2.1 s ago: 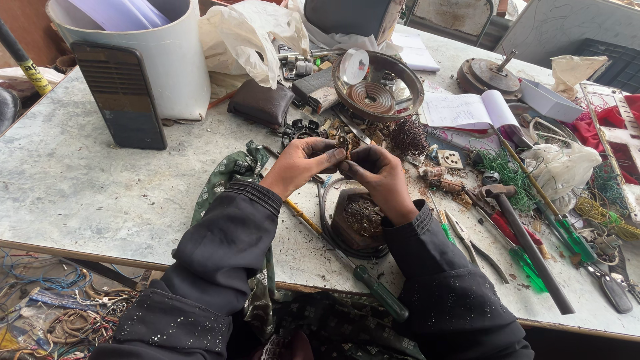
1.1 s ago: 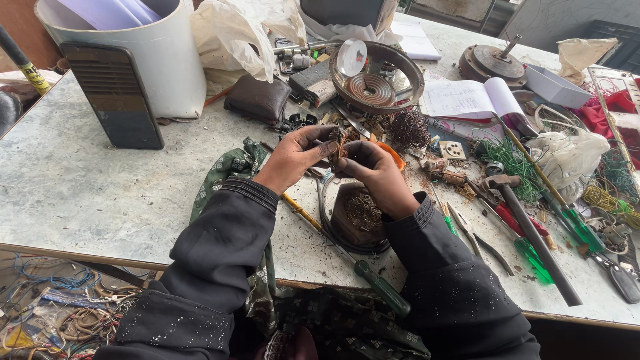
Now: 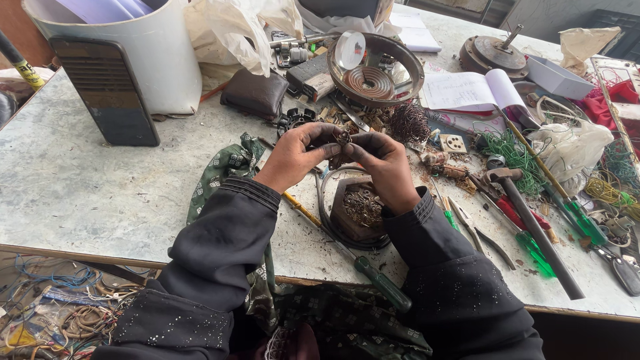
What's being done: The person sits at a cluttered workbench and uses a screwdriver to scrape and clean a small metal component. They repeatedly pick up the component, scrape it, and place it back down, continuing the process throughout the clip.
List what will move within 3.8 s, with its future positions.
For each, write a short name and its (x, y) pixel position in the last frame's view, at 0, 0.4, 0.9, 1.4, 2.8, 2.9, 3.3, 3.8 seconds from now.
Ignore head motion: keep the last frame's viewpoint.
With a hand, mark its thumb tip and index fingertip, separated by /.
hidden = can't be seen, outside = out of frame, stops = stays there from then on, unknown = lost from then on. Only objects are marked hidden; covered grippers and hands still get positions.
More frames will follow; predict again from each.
small metal component with copper winding: (341, 140) (342, 141) (337, 143) (338, 142) (333, 128) (333, 131) stops
left hand: (336, 149)/(340, 132) (337, 149)/(339, 133) (334, 143)/(337, 136) (338, 147)/(341, 131) (333, 143)/(334, 115) (333, 143)/(336, 121) (336, 145)/(331, 133) (336, 145)/(334, 134)
right hand: (352, 149)/(349, 141) (354, 149)/(349, 139) (351, 148)/(347, 142) (344, 160)/(340, 155) (346, 146)/(348, 133) (347, 145)/(347, 132) (344, 150)/(345, 138) (335, 159)/(337, 131)

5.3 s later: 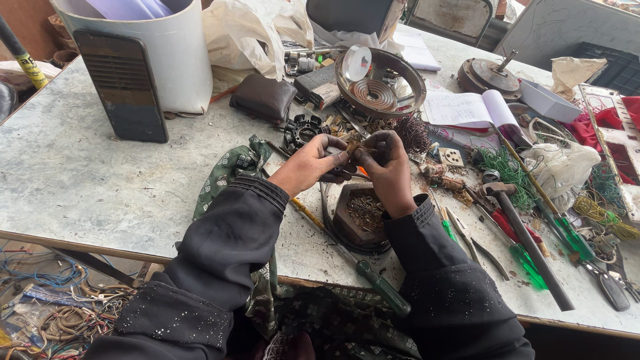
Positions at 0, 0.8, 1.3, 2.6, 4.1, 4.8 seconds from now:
small metal component with copper winding: (353, 150) (353, 153) (353, 152) (350, 150) (346, 155) (344, 161)
left hand: (343, 153)/(344, 149) (345, 159)/(350, 158) (352, 163)/(351, 157) (340, 145)/(350, 146) (341, 150)/(347, 152) (340, 153)/(347, 156)
right hand: (358, 151)/(368, 142) (359, 154)/(365, 150) (360, 153)/(365, 149) (368, 144)/(365, 141) (365, 151)/(360, 145) (357, 154)/(355, 149)

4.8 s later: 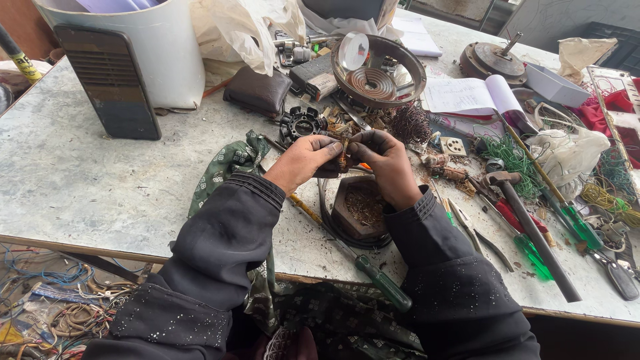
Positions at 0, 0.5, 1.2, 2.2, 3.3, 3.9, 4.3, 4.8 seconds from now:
small metal component with copper winding: (342, 154) (337, 141) (344, 141) (348, 144) (338, 137) (340, 137) (339, 137) (329, 129)
left hand: (338, 146)/(345, 149) (337, 142)/(338, 136) (337, 146)/(344, 135) (343, 161)/(348, 138) (342, 145)/(346, 123) (349, 152)/(349, 130) (344, 148)/(346, 124) (332, 133)/(333, 115)

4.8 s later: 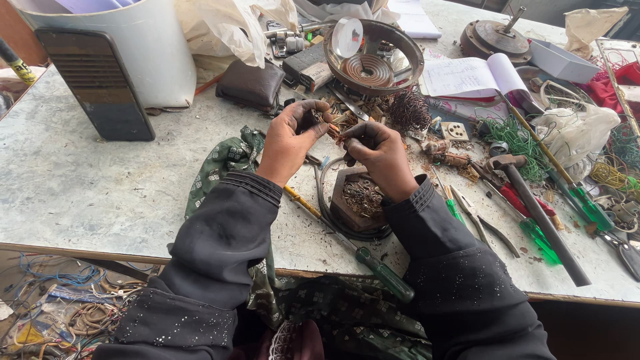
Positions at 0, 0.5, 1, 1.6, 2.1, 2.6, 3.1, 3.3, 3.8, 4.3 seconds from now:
small metal component with copper winding: (322, 122) (310, 114) (343, 134) (343, 126) (344, 126) (348, 128) (331, 129) (322, 123) (322, 129) (325, 132)
left hand: (325, 126)/(325, 107) (320, 122)/(309, 111) (340, 144)/(339, 129) (339, 138)/(339, 127) (338, 137)/(340, 132) (339, 136)/(345, 133) (332, 132)/(331, 121) (327, 126)/(326, 116) (336, 140)/(338, 110) (335, 138)/(338, 109)
right hand: (349, 143)/(345, 137) (350, 146)/(344, 133) (352, 133)/(348, 136) (353, 134)/(347, 132) (354, 133)/(347, 131) (368, 122)/(361, 117) (373, 118)/(367, 120) (359, 128)/(356, 129) (351, 133)/(351, 124) (340, 149)/(340, 147)

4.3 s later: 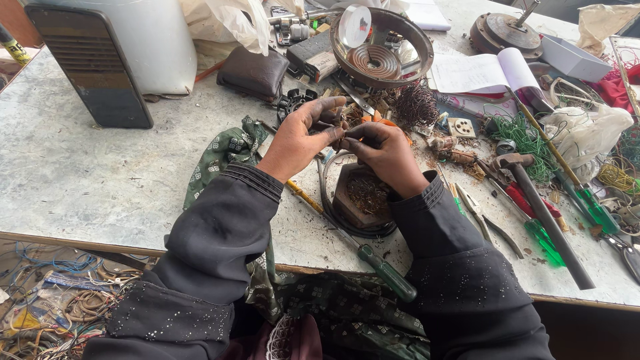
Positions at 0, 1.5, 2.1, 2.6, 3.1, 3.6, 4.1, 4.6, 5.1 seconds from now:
small metal component with copper winding: (330, 126) (255, 86) (261, 97) (264, 104) (274, 97) (302, 136) (326, 160) (328, 182) (333, 185)
small green-handled screwdriver: hidden (422, 184) (422, 184) (422, 184) (422, 184) (399, 236) (362, 225) (366, 225) (370, 222)
left hand: (340, 132)/(344, 102) (273, 83)/(248, 60) unknown
right hand: (345, 144)/(345, 142) (438, 122)/(434, 118) (541, 233)/(534, 232) (489, 248)/(484, 245) (491, 341)/(483, 320) (399, 245)/(407, 228) (362, 241)/(365, 210) (371, 245)/(366, 213) (374, 238)/(368, 211)

